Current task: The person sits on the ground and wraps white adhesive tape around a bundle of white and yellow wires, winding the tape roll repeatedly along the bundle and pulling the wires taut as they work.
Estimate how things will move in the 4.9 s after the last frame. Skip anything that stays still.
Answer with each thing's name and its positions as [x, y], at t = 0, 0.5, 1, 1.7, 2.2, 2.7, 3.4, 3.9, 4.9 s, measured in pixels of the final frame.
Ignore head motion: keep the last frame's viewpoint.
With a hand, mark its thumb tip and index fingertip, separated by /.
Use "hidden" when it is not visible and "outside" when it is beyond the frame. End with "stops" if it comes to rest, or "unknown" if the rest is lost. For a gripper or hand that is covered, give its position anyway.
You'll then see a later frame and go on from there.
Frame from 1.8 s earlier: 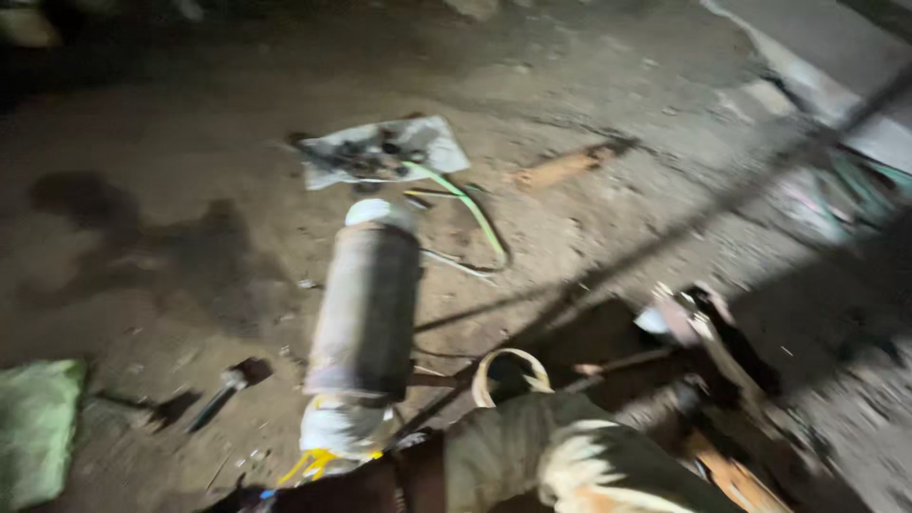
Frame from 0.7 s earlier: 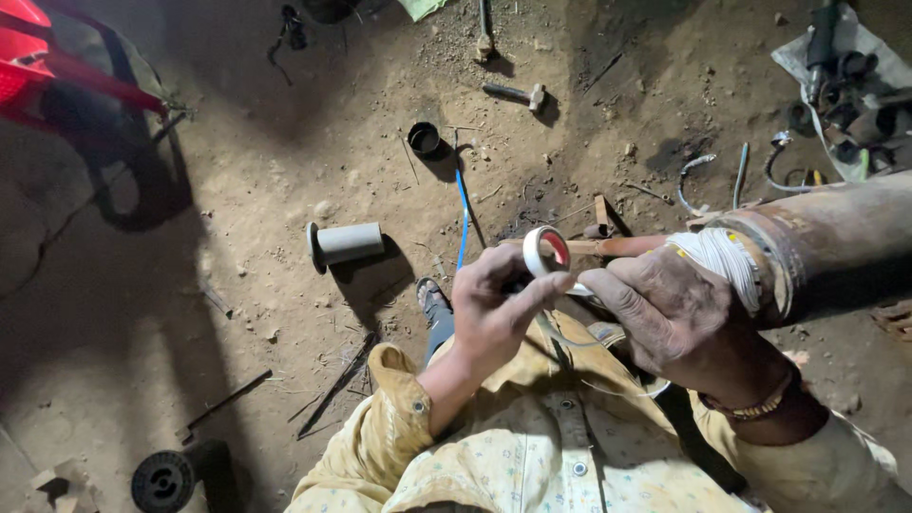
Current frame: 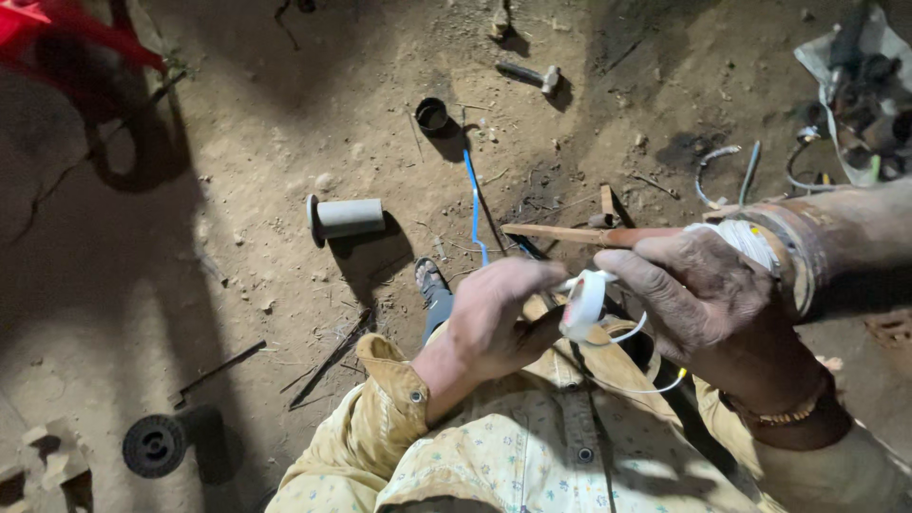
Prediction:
white adhesive tape roll: [581, 305] [592, 250] [554, 247] [564, 250] [573, 312] [585, 273] [574, 337] [590, 303] [591, 334]
bundle of white, yellow and blue wires: [606, 278] [618, 268] [594, 286] [586, 271] [585, 275] [578, 306] [602, 312] [590, 309] [622, 309]
left hand: [573, 315]/[561, 278] [600, 334]/[572, 245] [567, 277]/[554, 270] [563, 254]/[539, 218] [556, 302]/[573, 292] [580, 325]/[584, 310] [566, 339]/[580, 312] [574, 322]/[570, 291] [577, 329]/[587, 303]
right hand: [630, 292]/[610, 259] [656, 275]/[630, 245] [619, 288]/[608, 267] [631, 260]/[606, 245] [603, 282]/[591, 259] [577, 294]/[589, 292] [606, 342]/[596, 313] [601, 290]/[608, 292] [587, 369]/[591, 326]

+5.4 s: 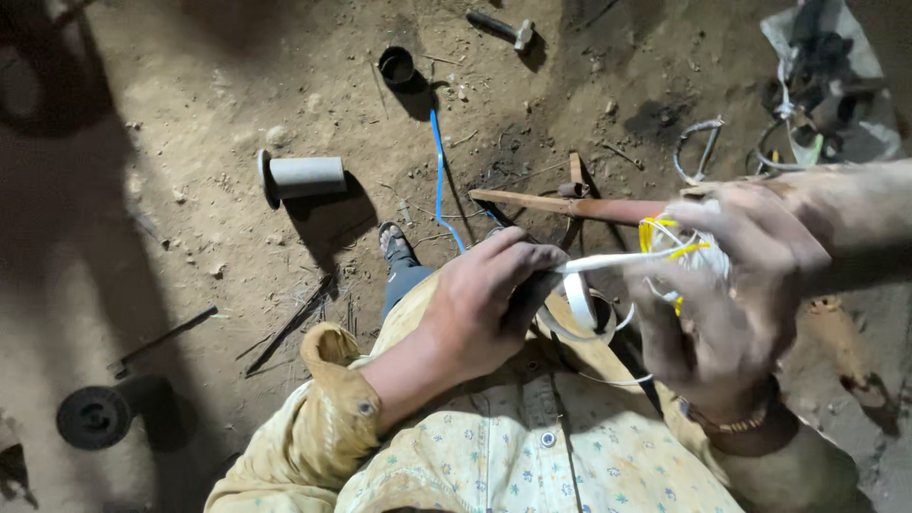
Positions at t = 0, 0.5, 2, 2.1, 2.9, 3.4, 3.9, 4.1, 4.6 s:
white adhesive tape roll: [580, 299] [592, 257] [595, 283] [595, 300] [594, 302] [600, 252] [611, 233] [600, 241] [608, 246]
bundle of white, yellow and blue wires: [596, 264] [599, 279] [605, 257] [607, 262] [621, 271] [607, 255] [593, 269] [614, 255] [599, 279]
left hand: [552, 281]/[554, 259] [569, 298]/[579, 258] [558, 279]/[566, 247] [568, 274]/[575, 253] [563, 293]/[582, 264] [561, 283]/[574, 242] [580, 283]/[583, 263] [563, 278]/[580, 235] [578, 298]/[581, 283]
right hand: [622, 270]/[629, 259] [597, 248]/[608, 252] [636, 256]/[646, 266] [601, 298]/[619, 298] [583, 335]/[601, 299] [631, 245]/[635, 241] [587, 246]/[608, 243] [630, 232]/[632, 239] [586, 280]/[609, 254]

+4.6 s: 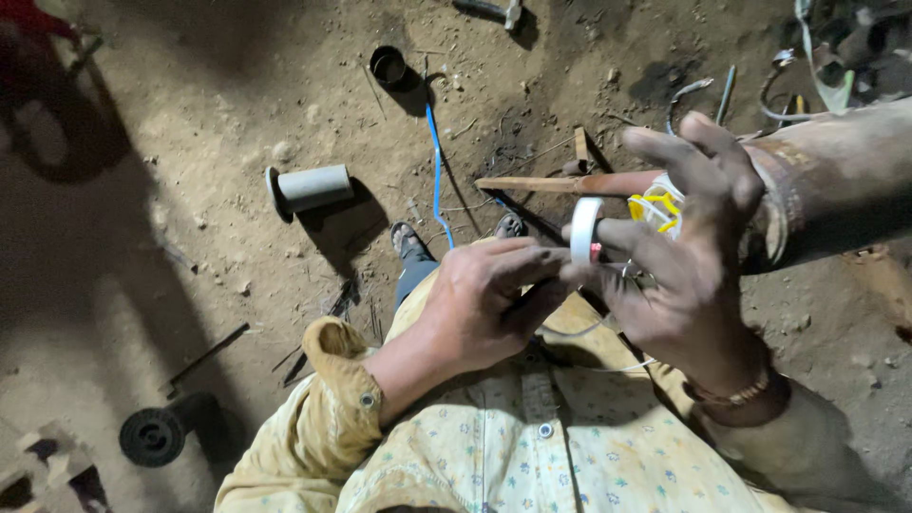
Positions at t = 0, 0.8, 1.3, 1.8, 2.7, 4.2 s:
white adhesive tape roll: [586, 232] [593, 213] [590, 275] [597, 264] [609, 251] [609, 330]
bundle of white, yellow and blue wires: [584, 265] [580, 264] [608, 243] [606, 229] [634, 224] [580, 243]
left hand: [566, 287]/[566, 272] [567, 278]/[567, 255] [553, 275]/[568, 243] [558, 258]/[572, 232] [574, 261]/[581, 237] [568, 315]/[580, 202]
right hand: [567, 269]/[589, 240] [569, 235]/[585, 221] [573, 309]/[583, 254] [615, 214]/[619, 212] [574, 301]/[587, 241] [599, 366]/[599, 339]

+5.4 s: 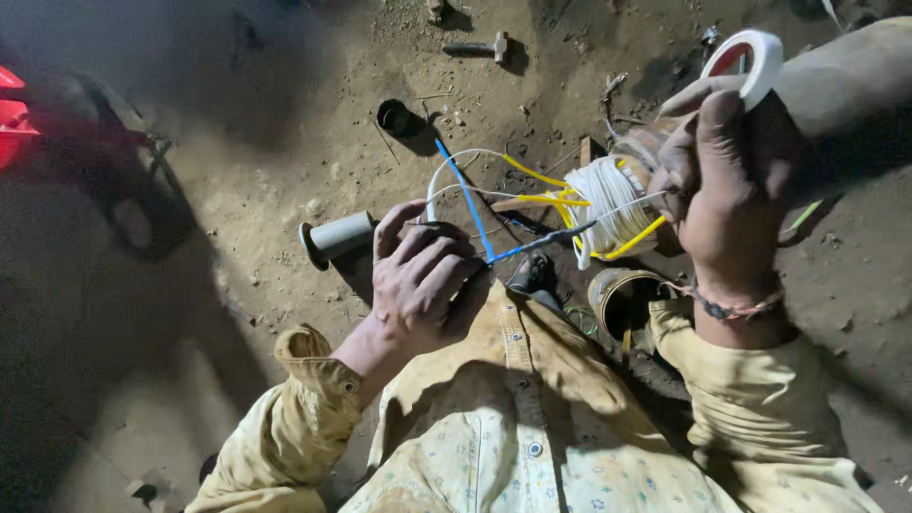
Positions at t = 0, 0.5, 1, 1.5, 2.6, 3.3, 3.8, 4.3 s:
white adhesive tape roll: [741, 71] [691, 254] [477, 355] [439, 317] [456, 300] [427, 252] [396, 324] [397, 240]
bundle of white, yellow and blue wires: [506, 249] [439, 270] [408, 257] [401, 271] [398, 277] [396, 278] [395, 286] [401, 284]
left hand: [488, 272]/[475, 272] [416, 278]/[417, 263] [395, 268]/[402, 257] [373, 311]/[385, 289] [388, 288]/[403, 262] [390, 293]/[387, 272] [376, 310]/[380, 267] [394, 269]/[382, 231]
right hand: [728, 107]/[680, 130] [665, 289]/[633, 272] [453, 395]/[445, 381] [415, 354]/[421, 334] [449, 320]/[448, 315] [416, 275]/[429, 275] [439, 328]/[402, 256] [444, 306]/[430, 280]

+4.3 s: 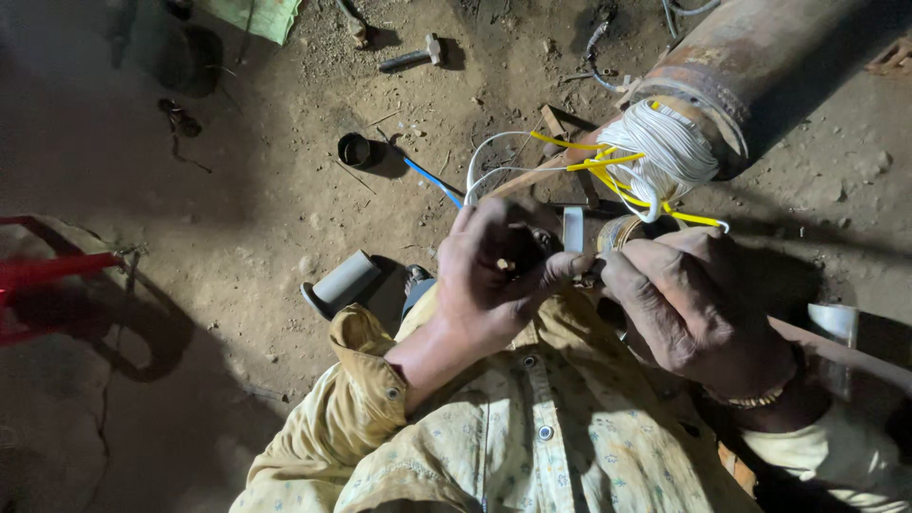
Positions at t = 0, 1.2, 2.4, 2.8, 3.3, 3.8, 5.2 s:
white adhesive tape roll: [573, 231] [574, 320] [579, 238] [605, 331] [612, 312] [571, 233] [600, 323]
bundle of white, yellow and blue wires: [584, 276] [565, 255] [605, 287] [595, 294] [616, 287] [603, 285] [595, 291]
left hand: [584, 261]/[546, 228] [552, 344]/[566, 277] [602, 280]/[564, 247] [584, 317]/[571, 285] [592, 342]/[577, 273] [594, 281]/[561, 260] [581, 325]/[569, 275]
right hand: [628, 283]/[611, 261] [620, 298]/[605, 256] [638, 295]/[637, 275] [652, 290]/[638, 270] [655, 288]/[646, 269] [642, 285]/[639, 271] [628, 291]/[621, 273]

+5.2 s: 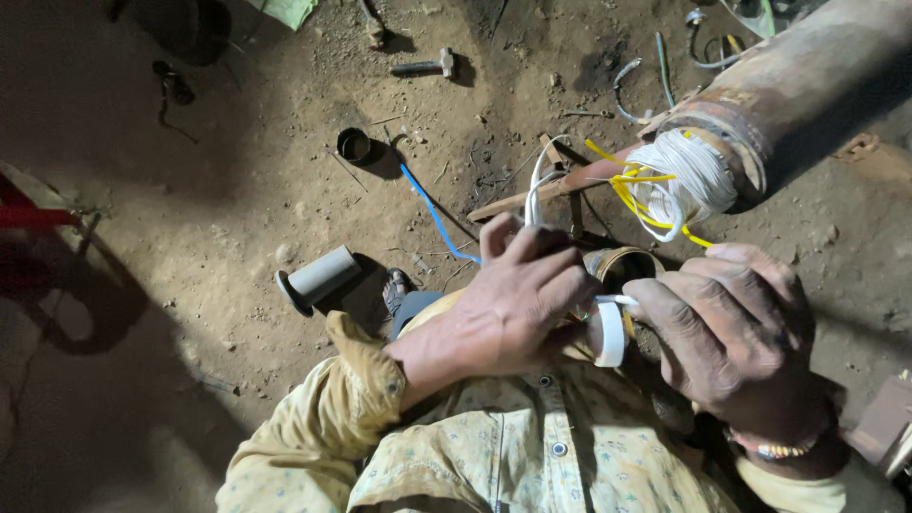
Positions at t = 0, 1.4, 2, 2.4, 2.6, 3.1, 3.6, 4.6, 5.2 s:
white adhesive tape roll: [607, 333] [592, 339] [600, 327] [609, 342] [637, 280] [613, 347] [612, 327] [637, 276] [635, 283]
bundle of white, yellow and blue wires: [610, 299] [610, 305] [610, 301] [592, 304] [602, 303] [598, 318] [616, 303] [600, 305] [605, 307]
left hand: [585, 334]/[584, 281] [563, 355]/[568, 283] [555, 324]/[586, 294] [578, 343]/[590, 325] [590, 329]/[594, 310] [577, 346]/[593, 320] [573, 322]/[595, 283] [574, 349]/[594, 312] [580, 344]/[599, 313]
right hand: [646, 302]/[642, 282] [647, 304]/[642, 291] [649, 299]/[644, 289] [624, 352]/[612, 332] [629, 297]/[653, 320] [606, 375]/[628, 344] [648, 327]/[663, 319] [617, 300]/[642, 279] [616, 312]/[649, 302]

